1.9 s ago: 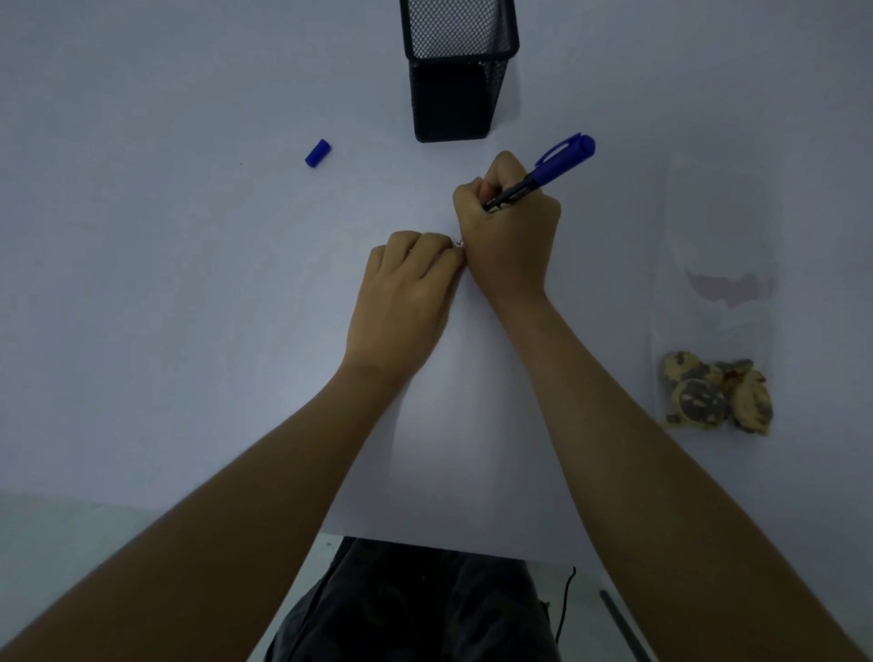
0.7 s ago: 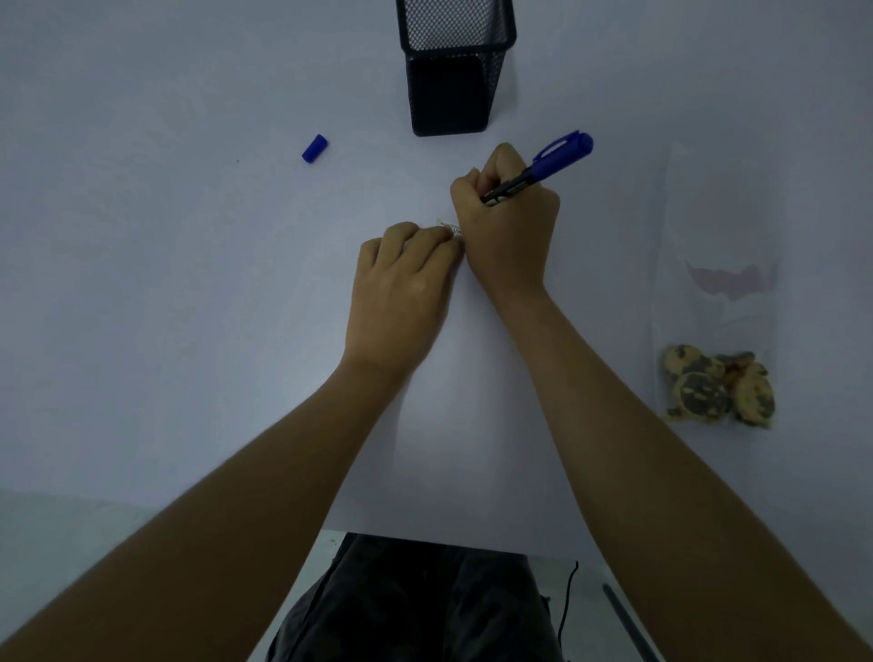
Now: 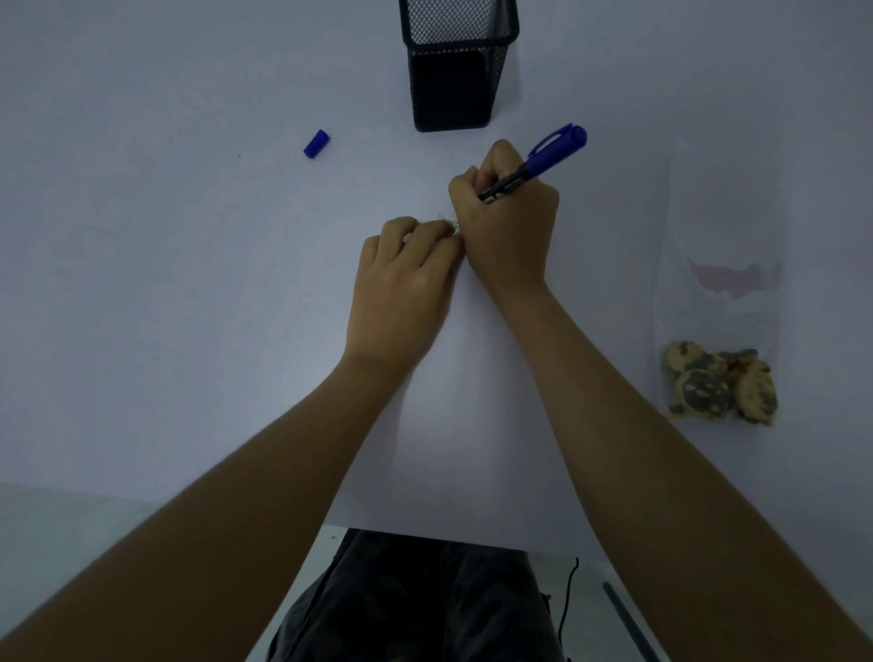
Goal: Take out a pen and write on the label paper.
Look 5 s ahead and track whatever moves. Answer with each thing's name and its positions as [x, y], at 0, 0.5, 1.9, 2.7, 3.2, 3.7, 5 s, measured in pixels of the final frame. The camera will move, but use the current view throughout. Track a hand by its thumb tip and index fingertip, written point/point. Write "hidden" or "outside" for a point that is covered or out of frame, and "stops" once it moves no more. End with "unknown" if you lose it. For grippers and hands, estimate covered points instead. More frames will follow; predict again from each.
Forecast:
blue marker pen: [529, 168] [540, 164] [555, 177] [524, 185] [562, 174] [586, 154] [470, 58]
small blue pen cap: [316, 143] [316, 143] [316, 143] [316, 143] [316, 143] [316, 143] [241, 38]
left hand: [459, 251]/[450, 240] [458, 251]/[453, 236] [453, 255]/[452, 237] [453, 257]/[452, 239] [451, 261]/[449, 229] [423, 234]/[421, 200] [208, 32]/[229, 13]
right hand: [470, 177]/[483, 194] [478, 175]/[487, 192] [491, 176]/[498, 195] [483, 183]/[495, 199] [500, 166]/[522, 172] [517, 119]/[525, 160] outside

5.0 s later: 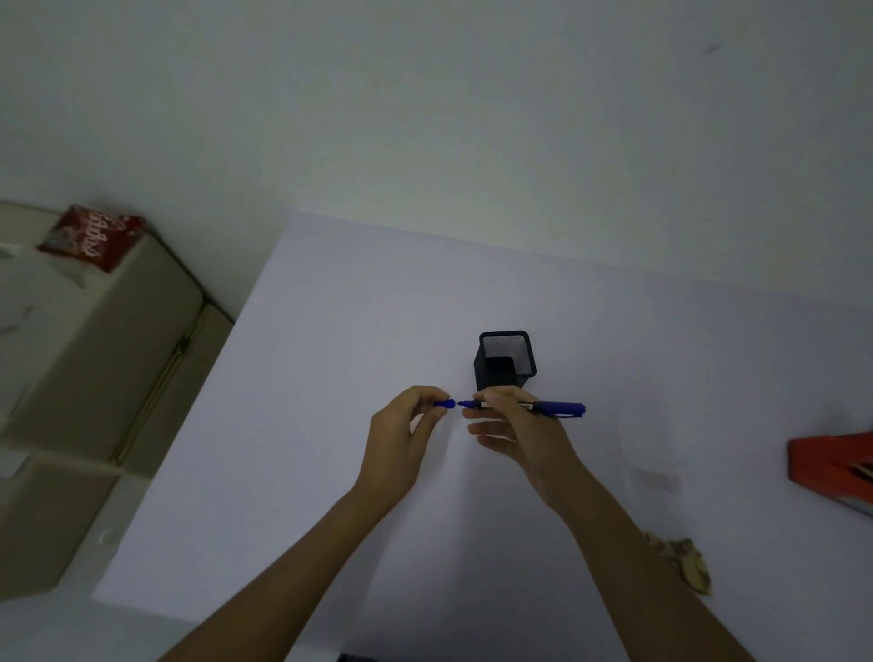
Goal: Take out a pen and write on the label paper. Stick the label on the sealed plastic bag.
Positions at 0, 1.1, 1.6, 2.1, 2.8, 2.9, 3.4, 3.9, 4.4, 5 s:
blue marker pen: [525, 407] [544, 415] [516, 390] [536, 359] [513, 367] stops
small blue pen cap: [445, 404] [478, 428] [461, 394] [504, 346] hidden hidden hidden hidden hidden hidden
small white label sticker: [504, 451] [504, 451] [504, 451] [504, 451] [504, 451] [504, 451] [509, 451] [514, 442] [515, 434] [517, 420]
left hand: [438, 407]/[444, 399] [484, 433]/[491, 415] [465, 397]/[466, 384] [477, 386]/[472, 356] [465, 429]/[466, 415] [471, 432]/[471, 418] [509, 442]/[500, 442] [509, 433]/[507, 440] [516, 426]/[518, 413] [499, 436]/[505, 417]
right hand: [487, 397]/[474, 400] [499, 410]/[478, 409] [497, 376]/[484, 380] [553, 358]/[548, 358] [524, 492]/[526, 443] [521, 495]/[525, 442] [520, 499]/[525, 443] [527, 457]/[526, 442] [519, 414]/[514, 414] [523, 420]/[513, 413]

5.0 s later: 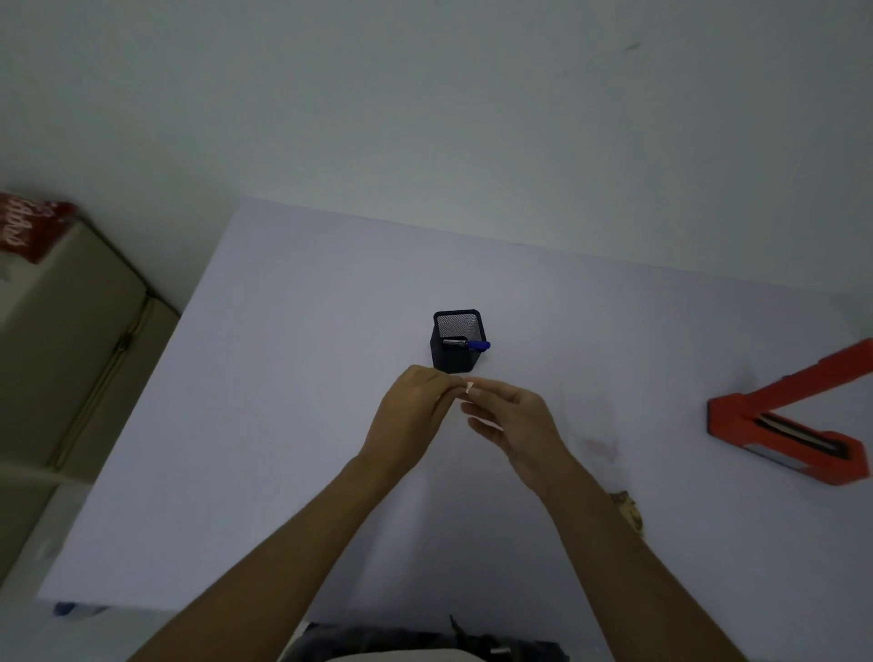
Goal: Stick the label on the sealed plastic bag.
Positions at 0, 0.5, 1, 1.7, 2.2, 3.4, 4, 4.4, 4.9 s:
small white label sticker: [468, 388] [464, 397] [434, 404] [539, 422] [599, 432] stops
left hand: [451, 403]/[456, 386] [457, 398]/[453, 389] [429, 400]/[427, 401] [565, 454]/[565, 449] [581, 414]/[584, 412] [592, 434]/[578, 425] [591, 434]/[579, 424] [582, 429]/[578, 426] [589, 431]/[578, 424]
right hand: [472, 385]/[463, 380] [463, 395]/[459, 391] [459, 464]/[458, 455] [575, 441]/[564, 443] [607, 430]/[604, 430] [604, 434]/[604, 432] [606, 433]/[621, 433] stops

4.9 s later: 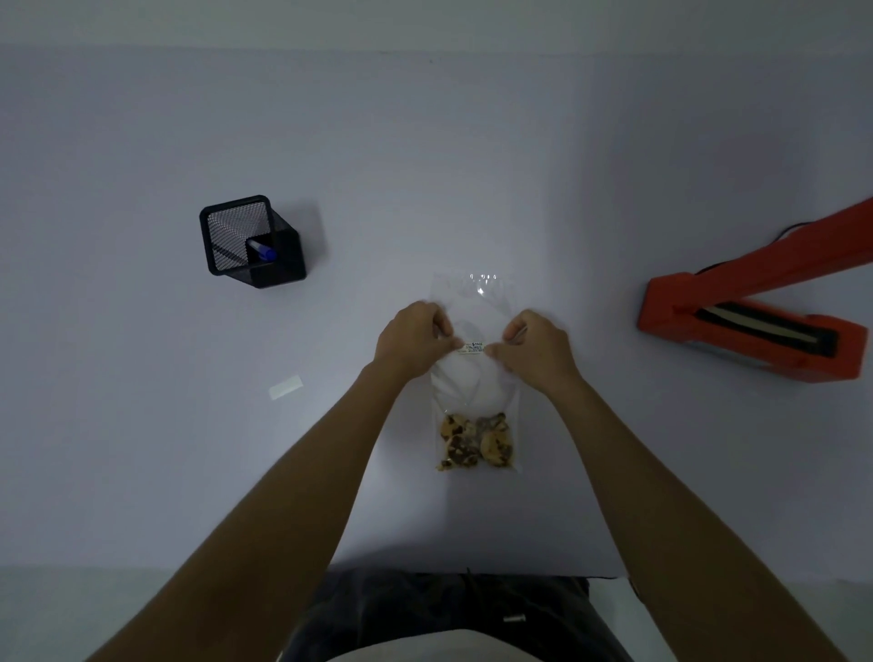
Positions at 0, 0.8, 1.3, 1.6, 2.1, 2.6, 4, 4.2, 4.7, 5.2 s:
small white label sticker: [472, 348] [481, 346] [470, 350] [470, 350] [445, 249] [429, 162] [438, 168] stops
clear plastic bag of dried slices: [475, 386] [475, 386] [475, 386] [471, 392] [449, 288] [435, 200] [442, 210] stops
red heat sealer: [757, 314] [757, 314] [757, 314] [757, 314] [757, 314] [757, 314] [730, 316] [747, 318] stops
left hand: [463, 342]/[446, 335] [478, 346]/[446, 333] [460, 388]/[443, 347] [457, 452]/[429, 390] [422, 334]/[404, 293] [408, 247]/[388, 212] [680, 317]/[690, 270] [682, 319]/[689, 284] [721, 324]/[723, 266] [708, 340]/[730, 271]
right hand: [485, 351]/[507, 342] [487, 340]/[512, 338] [492, 369]/[500, 352] [490, 446]/[514, 398] [463, 343]/[486, 307] [448, 251]/[475, 212] [800, 356]/[862, 335] [810, 361]/[862, 338] [770, 367]/[860, 335] [769, 367]/[854, 329]

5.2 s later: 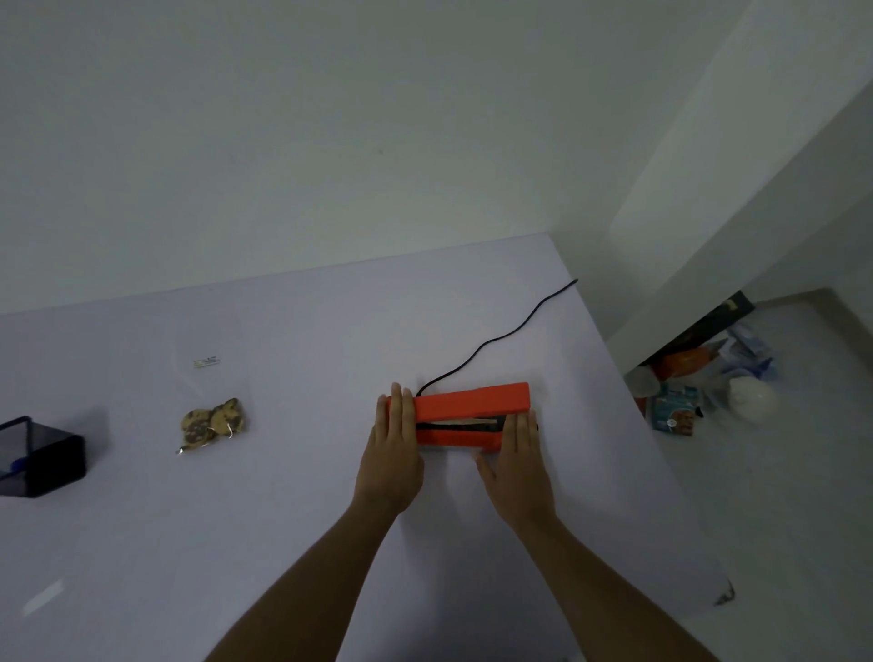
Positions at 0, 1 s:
red heat sealer: [461, 416] [401, 334]
left hand: [412, 445]/[401, 391] [357, 370]/[341, 321]
right hand: [475, 454]/[518, 409] [416, 366]/[446, 316]

